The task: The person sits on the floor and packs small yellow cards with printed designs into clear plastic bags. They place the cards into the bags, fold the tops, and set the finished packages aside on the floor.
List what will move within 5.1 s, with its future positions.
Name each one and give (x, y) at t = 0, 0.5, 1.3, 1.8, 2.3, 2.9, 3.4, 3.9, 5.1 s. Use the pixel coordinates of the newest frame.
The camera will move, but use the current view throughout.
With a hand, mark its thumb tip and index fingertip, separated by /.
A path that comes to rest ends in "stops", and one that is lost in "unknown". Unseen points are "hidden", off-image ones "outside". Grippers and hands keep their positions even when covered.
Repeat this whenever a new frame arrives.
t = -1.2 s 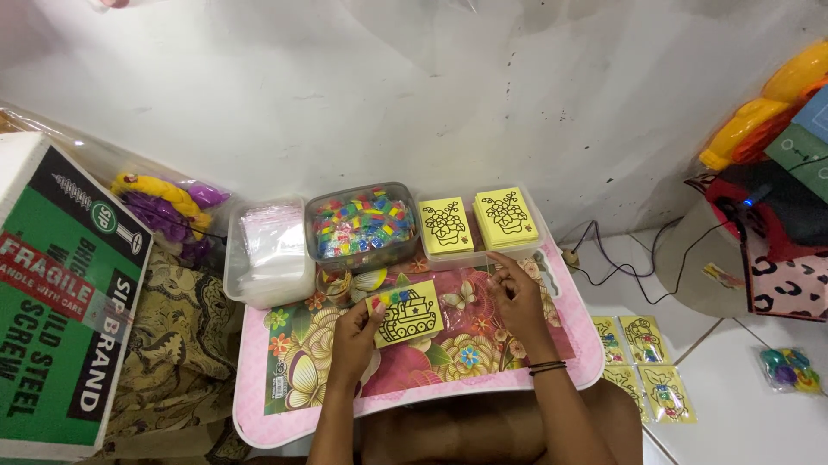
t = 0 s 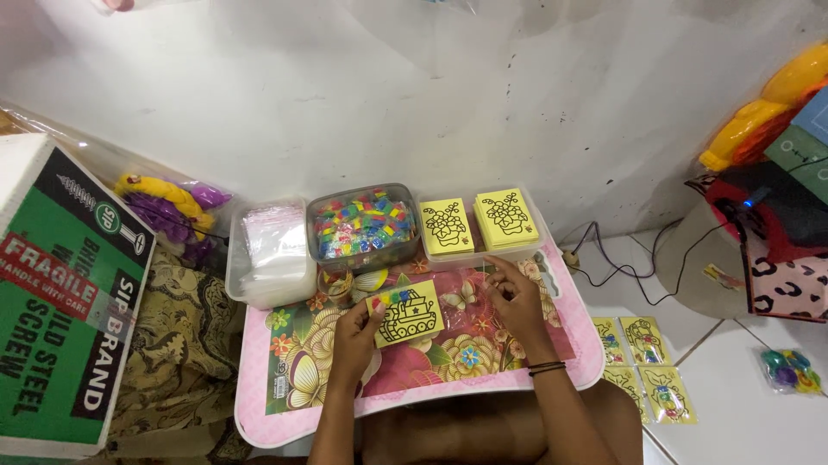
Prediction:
yellow tank card with colorful sand packet: (406, 314) (405, 312) (396, 307) (400, 309) (400, 311) (400, 311) (402, 313) (410, 316) (423, 323)
small clear plastic bag: (471, 288) (471, 286) (452, 291) (447, 295) (451, 295) (455, 291) (458, 294) (460, 302) (459, 312)
left hand: (384, 305)/(393, 308) (381, 302)/(391, 296) (366, 302)/(375, 296) (374, 302)/(385, 298) (374, 302)/(385, 296) (375, 302)/(386, 296) (376, 303)/(388, 296) (392, 304)/(401, 295) (413, 320)/(409, 304)
right hand: (486, 287)/(486, 256) (485, 279)/(502, 257) (474, 281)/(477, 276) (457, 306)/(463, 289) (476, 291)/(466, 265) (482, 283)/(478, 271) (482, 283)/(485, 280) (455, 305)/(459, 298) (456, 302)/(451, 306)

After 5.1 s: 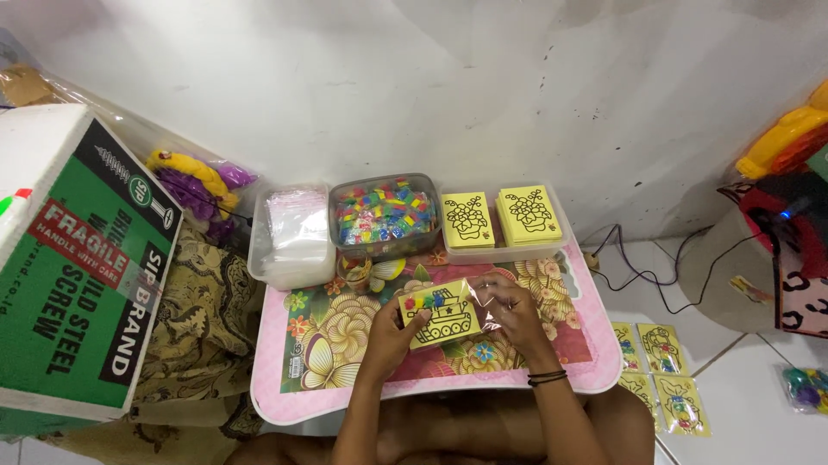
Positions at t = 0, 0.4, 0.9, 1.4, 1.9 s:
small clear plastic bag: (476, 306) (476, 307) (466, 311) (460, 312) (460, 314)
right hand: (474, 295)/(468, 300) (477, 297)/(473, 309) (468, 308)/(455, 309) (468, 310)/(446, 319) (469, 311)/(450, 304)

